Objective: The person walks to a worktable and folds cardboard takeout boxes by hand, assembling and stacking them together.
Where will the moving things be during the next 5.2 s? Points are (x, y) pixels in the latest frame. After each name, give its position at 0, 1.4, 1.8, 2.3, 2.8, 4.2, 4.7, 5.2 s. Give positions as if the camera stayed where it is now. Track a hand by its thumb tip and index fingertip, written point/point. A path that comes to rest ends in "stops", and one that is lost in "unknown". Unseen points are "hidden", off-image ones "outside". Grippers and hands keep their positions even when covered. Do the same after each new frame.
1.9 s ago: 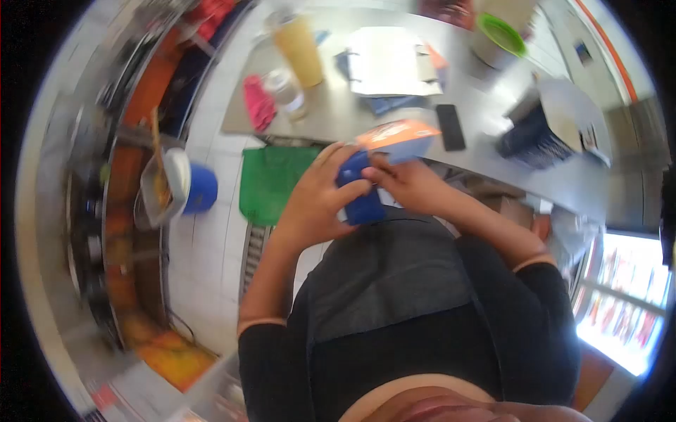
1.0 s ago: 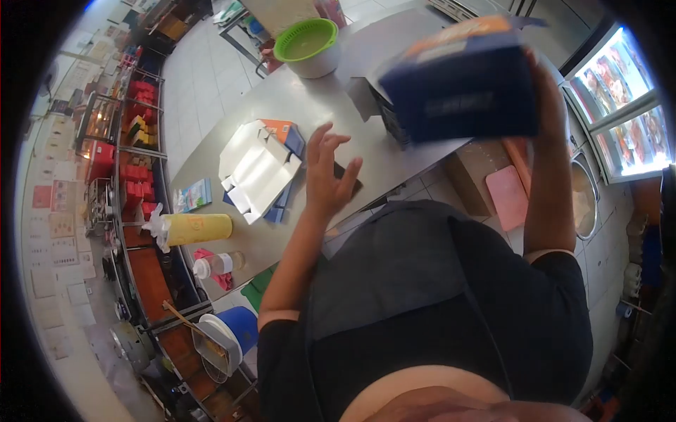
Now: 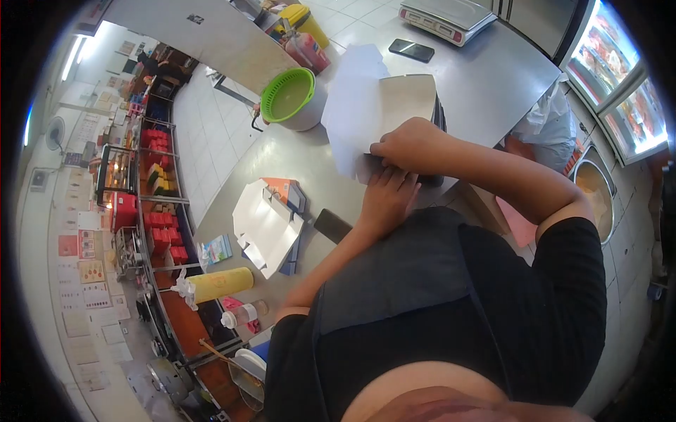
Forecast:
blue and orange takeout box: (391, 114) (386, 119) (378, 121) (372, 129) (380, 132) (345, 133) (348, 134) (350, 136)
stack of nested blue takeout boxes: (431, 148) (431, 148) (431, 148) (431, 148) (431, 148) (398, 159) (395, 160) (392, 161)
left hand: (415, 188)/(415, 170) (388, 187)/(394, 177) (378, 190)/(380, 181) (377, 190)/(382, 182) (379, 186)/(372, 181) (358, 162)/(334, 143) (358, 166)/(336, 149) (360, 167)/(340, 162)
right hand: (391, 162)/(385, 152) (384, 167)/(372, 152) (370, 178)/(359, 157) (382, 173)/(377, 163) (385, 182)/(381, 168) (431, 174)/(431, 158) (430, 168)/(430, 158) (430, 161)/(431, 158)

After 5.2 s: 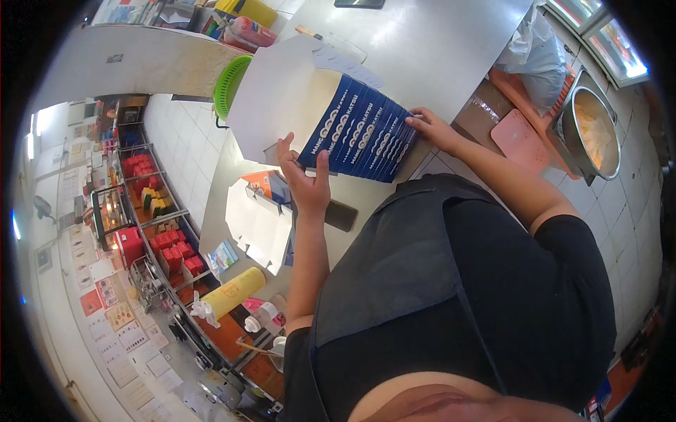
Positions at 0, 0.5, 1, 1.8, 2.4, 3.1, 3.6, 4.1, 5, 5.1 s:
blue and orange takeout box: (311, 114) (311, 115) (310, 114) (315, 115) (318, 114) (337, 126) (327, 135) stops
stack of nested blue takeout boxes: (361, 133) (361, 133) (360, 134) (364, 138) (368, 141) (377, 158) (368, 155) stops
left hand: (325, 153)/(302, 152) (326, 155)/(303, 156) (328, 156)/(304, 158) (332, 159)/(307, 160) (336, 161)/(311, 163) (355, 181)/(327, 177) (296, 222)/(271, 219) (290, 232)/(279, 226) (277, 229)/(272, 225) (285, 228)/(276, 223)
right hand: (406, 119)/(408, 114) (400, 111)/(406, 114) (396, 107)/(404, 111) (389, 100)/(397, 106) (379, 93)/(386, 99) (398, 76)/(383, 82) (444, 69)/(427, 74) (443, 63)/(426, 72) (465, 38)/(443, 41) (463, 40)/(441, 44)

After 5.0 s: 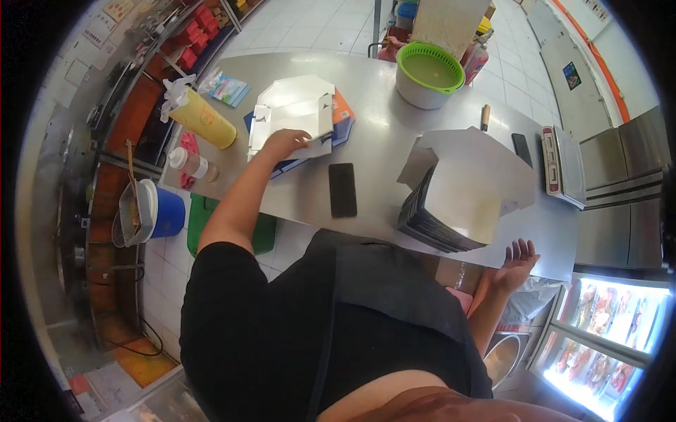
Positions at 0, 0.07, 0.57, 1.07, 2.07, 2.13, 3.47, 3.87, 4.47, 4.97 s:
blue and orange takeout box: (293, 116) (292, 118) (292, 120) (291, 119) (329, 176) (317, 165) (182, 221) (201, 207) (222, 215) (206, 189)
left hand: (308, 147)/(308, 139) (311, 154)/(310, 142) (330, 153)/(331, 141) (313, 142)/(314, 130) (267, 188)/(288, 154) (253, 223)/(287, 174) (163, 230)/(167, 219) (173, 222)/(179, 202) (202, 245)/(207, 226) (184, 224)/(177, 216)
right hand: (538, 257)/(529, 241) (537, 256)/(527, 241) (539, 261)/(531, 246) (541, 262)/(535, 248) (324, 225)/(338, 149) (298, 228)/(314, 140) (168, 252)/(168, 236) (193, 223)/(186, 207) (207, 201)/(218, 185) (192, 198)/(202, 186)

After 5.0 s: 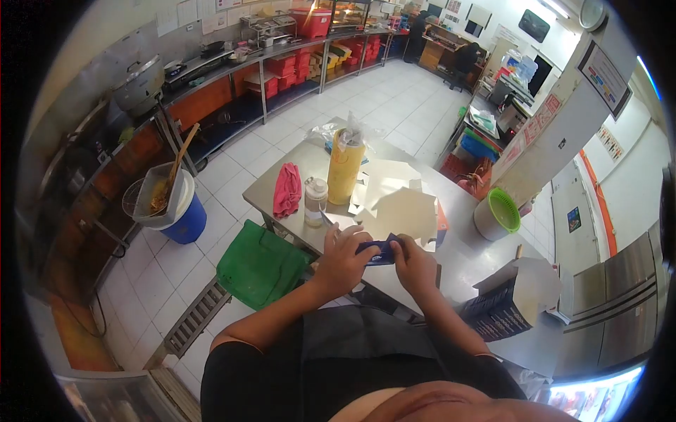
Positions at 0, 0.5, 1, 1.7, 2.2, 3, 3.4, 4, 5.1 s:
blue and orange takeout box: (387, 241) (379, 237) (359, 238) (375, 272) (384, 270) (376, 283) (360, 254) (360, 238) (401, 288)
left hand: (363, 261)/(373, 251) (365, 259)/(372, 242) (344, 238)/(308, 210) (365, 297)/(364, 232) (369, 308)/(387, 258) (359, 310)/(385, 279) (359, 287)/(363, 248) (359, 276)/(360, 255) (383, 313)/(406, 293)
right hand: (396, 243)/(401, 238) (398, 255)/(394, 257) (398, 270)/(377, 272) (413, 273)/(391, 274) (411, 241)/(384, 232) (395, 249)/(382, 243) (403, 266)/(394, 238) (379, 263)/(388, 271) (412, 288)/(418, 295)

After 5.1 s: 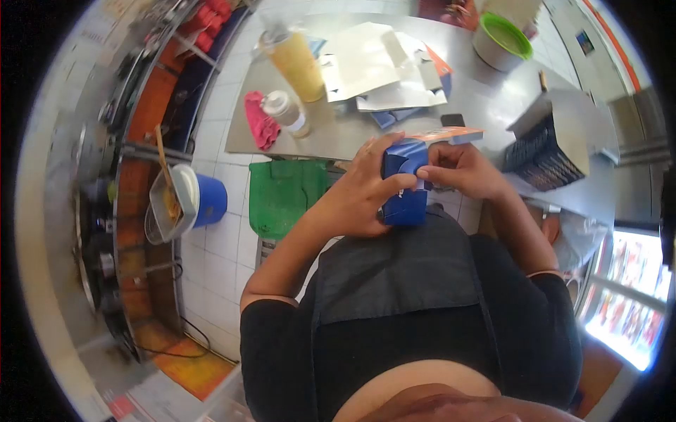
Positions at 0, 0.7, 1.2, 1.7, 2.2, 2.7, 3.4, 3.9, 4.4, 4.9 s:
stack of nested blue takeout boxes: (539, 156) (539, 156) (539, 156) (539, 156) (539, 156) (539, 156) (539, 156) (539, 156) (556, 167) (560, 154)
blue and orange takeout box: (408, 177) (540, 127) (613, 148) (639, 170) (597, 133) (583, 137) (579, 142) (579, 145) stops
left hand: (399, 216)/(415, 186) (537, 167)/(573, 148) (606, 179)/(633, 161) (570, 155)/(583, 133) (553, 162)/(560, 153) (550, 161)/(564, 156) (555, 161)/(563, 157) (554, 158)/(562, 146) (558, 164)/(574, 150) (509, 129)/(520, 104)
right hand: (422, 172)/(434, 178) (578, 145)/(564, 129) (633, 170)/(624, 158) (646, 173)/(640, 168) (602, 141)/(610, 136) (566, 134)/(571, 131) (563, 141)/(568, 138) (562, 148)/(566, 143) (596, 152)/(594, 148) (601, 159)/(604, 154)

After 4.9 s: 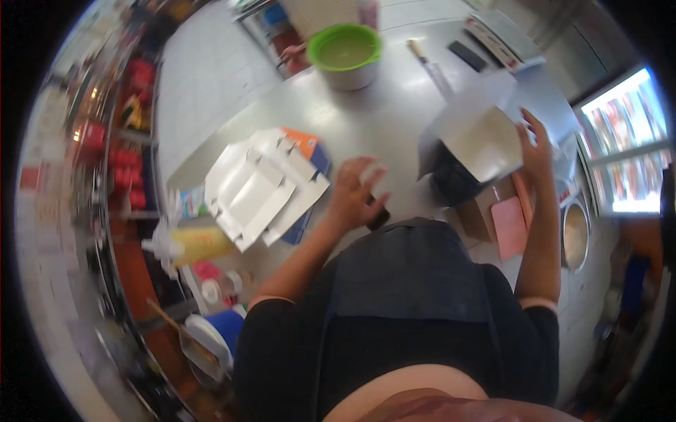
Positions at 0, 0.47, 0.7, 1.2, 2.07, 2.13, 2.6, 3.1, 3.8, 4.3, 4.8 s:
stack of nested blue takeout boxes: (463, 174) (421, 182) stops
blue and orange takeout box: (248, 194) (243, 193) (224, 177) (287, 161) (294, 191) (286, 191) (292, 182) (300, 178) (291, 160) (300, 197) (277, 159)
left hand: (387, 198)/(379, 167) (277, 210)/(264, 198) (244, 197)/(237, 181) (319, 214)/(307, 175) (304, 191)/(309, 172) (299, 187)/(304, 168) (303, 181)/(303, 160) (295, 179)/(300, 158) (299, 180)/(299, 158) (316, 211)/(317, 182) (295, 192)/(294, 178)
right hand: (521, 124)/(523, 109) (538, 112)/(533, 100) (501, 120)/(494, 107) (306, 193)/(313, 139) (367, 160)/(358, 129) (362, 178)/(345, 143) (334, 192)/(318, 178) (333, 189)/(318, 172) (322, 177)/(322, 145) (313, 141)/(314, 115) (309, 146)/(313, 132)

